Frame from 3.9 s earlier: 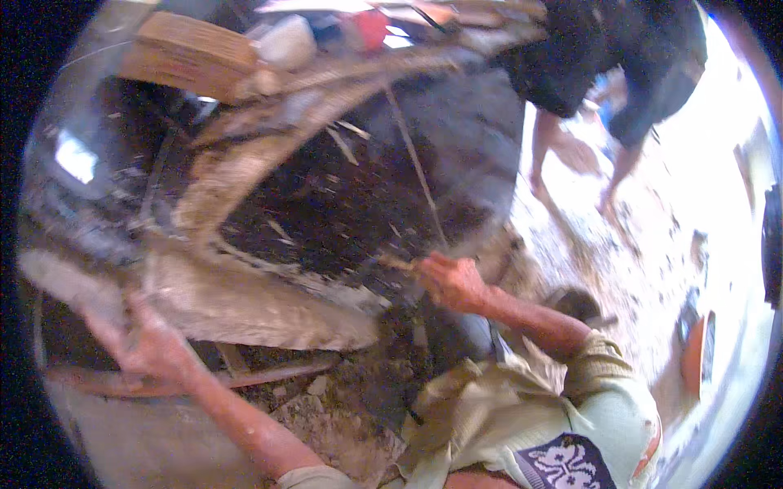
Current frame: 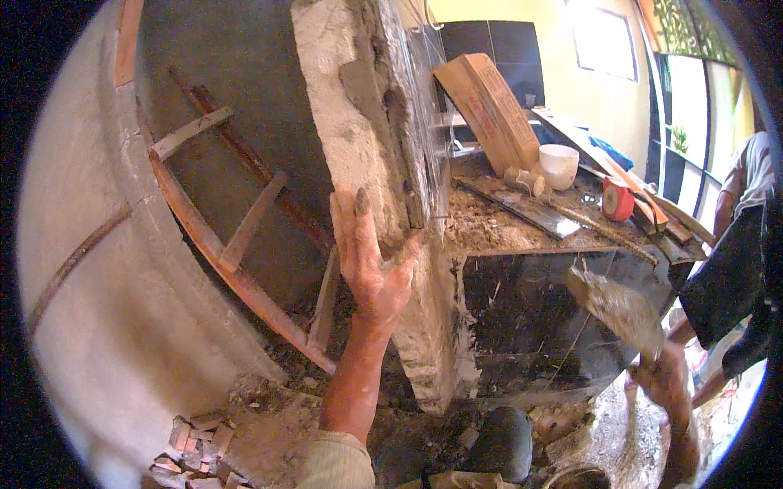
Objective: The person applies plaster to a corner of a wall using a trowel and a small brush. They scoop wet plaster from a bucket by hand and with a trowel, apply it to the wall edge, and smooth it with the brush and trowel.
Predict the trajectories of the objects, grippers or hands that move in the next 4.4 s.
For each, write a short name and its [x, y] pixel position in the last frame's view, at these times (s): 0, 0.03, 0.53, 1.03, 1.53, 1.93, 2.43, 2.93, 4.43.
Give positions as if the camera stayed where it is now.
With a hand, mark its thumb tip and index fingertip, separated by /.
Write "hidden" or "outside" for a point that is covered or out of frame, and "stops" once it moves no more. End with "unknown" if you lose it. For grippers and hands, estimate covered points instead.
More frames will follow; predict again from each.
metal masonry trowel with wooden handle: [624, 315] [629, 304] [490, 87] [467, 103] [505, 66] [455, 77] [465, 42] outside [451, 8]
right hand: [638, 370]/[644, 351] [636, 358]/[642, 339] [576, 189]/[570, 179] [552, 152]/[543, 168] [596, 156]/[583, 159] [552, 159]/[560, 134] [561, 117]/[573, 92] [571, 71]/[593, 56] [531, 84]/[524, 75]

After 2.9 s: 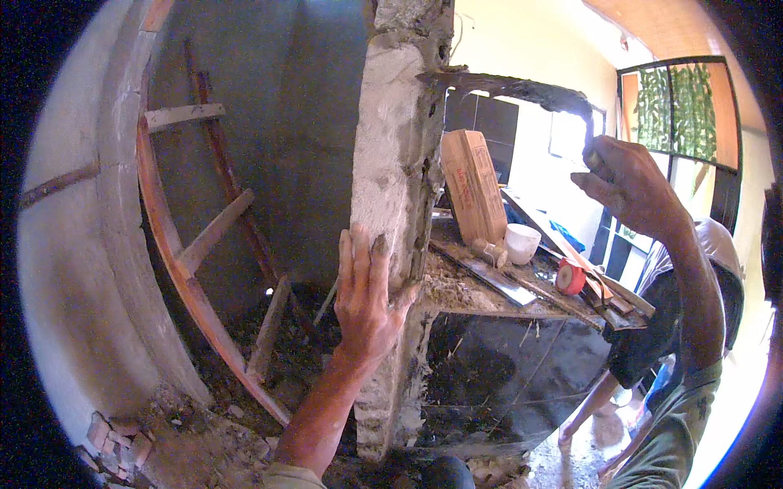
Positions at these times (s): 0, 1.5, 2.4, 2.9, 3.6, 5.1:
metal masonry trowel with wooden handle: [532, 93] [511, 102] [507, 86] [494, 118] [513, 38] [513, 141]
right hand: [581, 177]/[601, 171] [554, 182]/[544, 172] [555, 129]/[543, 164] [550, 186]/[553, 193] [566, 94]/[575, 89] [555, 227]/[556, 235]

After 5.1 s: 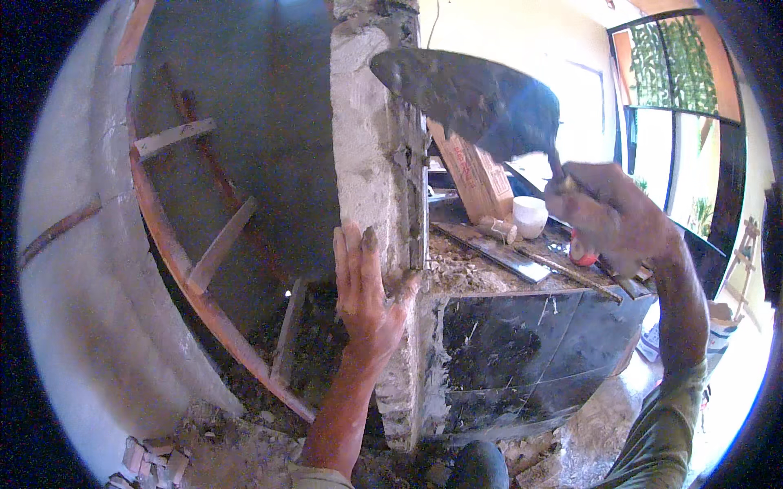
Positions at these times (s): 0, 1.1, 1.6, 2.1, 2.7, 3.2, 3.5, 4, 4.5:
metal masonry trowel with wooden handle: [499, 110] [472, 194] [492, 145] [489, 202] [492, 200] [504, 177] [474, 251] [497, 146] [470, 209]
left hand: [412, 278]/[372, 231] [408, 276]/[347, 230] [408, 278]/[352, 229] [415, 277]/[347, 228] [397, 278]/[323, 230] [389, 276]/[321, 232] [404, 277]/[328, 231] [404, 277]/[335, 231] [411, 280]/[343, 232]
right hand: [557, 199]/[561, 207] [534, 270]/[547, 263] [564, 234]/[561, 238] [554, 272]/[550, 262] [533, 277]/[535, 258] [542, 270]/[542, 250] [527, 315]/[534, 310] [559, 232]/[570, 218] [546, 284]/[562, 258]

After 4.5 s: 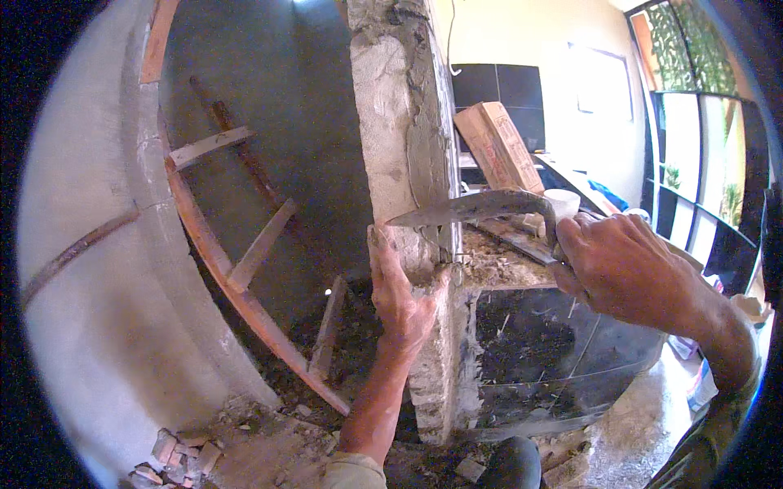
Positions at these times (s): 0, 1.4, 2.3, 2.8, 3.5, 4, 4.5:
metal masonry trowel with wooden handle: [495, 204] [511, 168] [516, 207] [502, 149] [475, 218] [501, 183] [495, 242]
left hand: [445, 273]/[380, 229] [447, 269]/[381, 225] [449, 271]/[379, 227] [453, 271]/[382, 226] [452, 270]/[367, 231] [454, 270]/[366, 233] [444, 312]/[358, 268]
right hand: [569, 274]/[584, 249] [584, 252]/[598, 241] [580, 273]/[594, 266] [583, 213]/[595, 205] [533, 287]/[545, 286] [564, 265]/[577, 267] [559, 295]/[571, 282]

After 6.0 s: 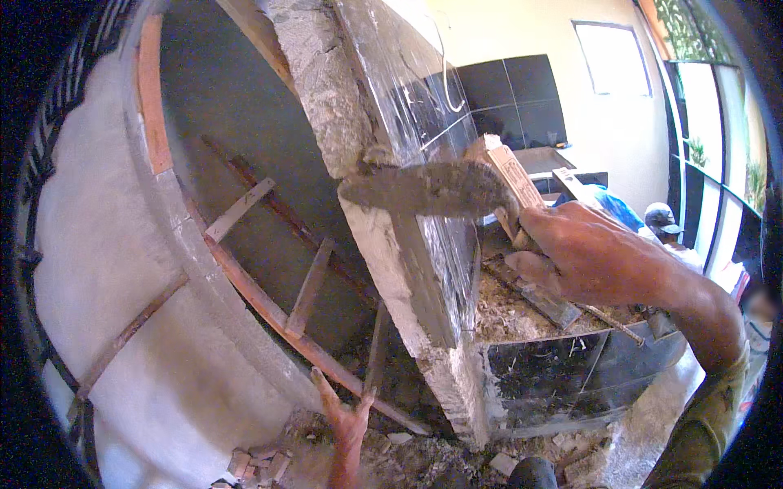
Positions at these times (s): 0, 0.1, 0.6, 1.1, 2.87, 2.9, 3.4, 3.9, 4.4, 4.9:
metal masonry trowel with wooden handle: [453, 189] [451, 143] [445, 56] [448, 275] [483, 284] [480, 279] [465, 210] [420, 65] [502, 54] [577, 417]
left hand: [374, 392]/[317, 372] [376, 389]/[321, 366] [351, 449]/[300, 419] unknown
right hand: [523, 270]/[540, 245] [525, 244]/[538, 217] [542, 98]/[552, 73] [542, 321]/[538, 298] [559, 307]/[560, 289] [560, 298]/[561, 281] [570, 221]/[570, 200] [520, 57]/[517, 34] [578, 69]/[578, 28] [586, 472]/[607, 461]

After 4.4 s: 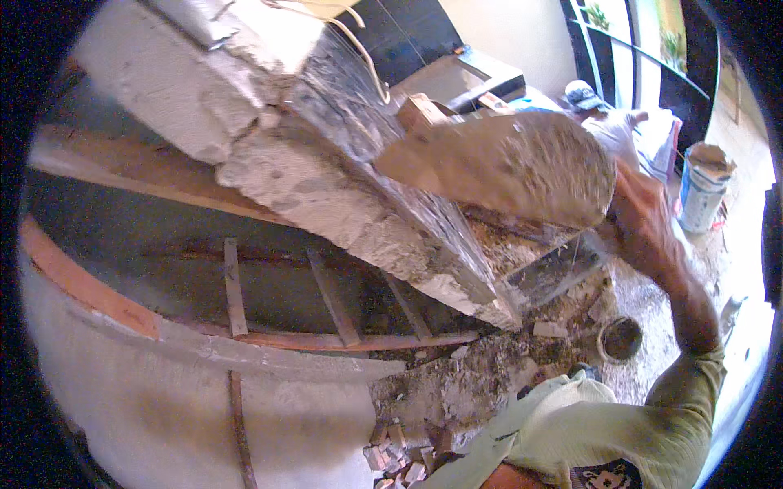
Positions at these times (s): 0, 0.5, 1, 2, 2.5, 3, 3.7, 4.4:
metal masonry trowel with wooden handle: [526, 169] [586, 307] [603, 311] [583, 320] [583, 323] [587, 324] [580, 322] [587, 337]
right hand: [591, 204]/[600, 172] [606, 336]/[614, 327] [623, 337]/[630, 325] [612, 342]/[617, 323] [612, 347]/[614, 330] [613, 347]/[615, 331] [598, 352]/[606, 341] [589, 374]/[597, 367]

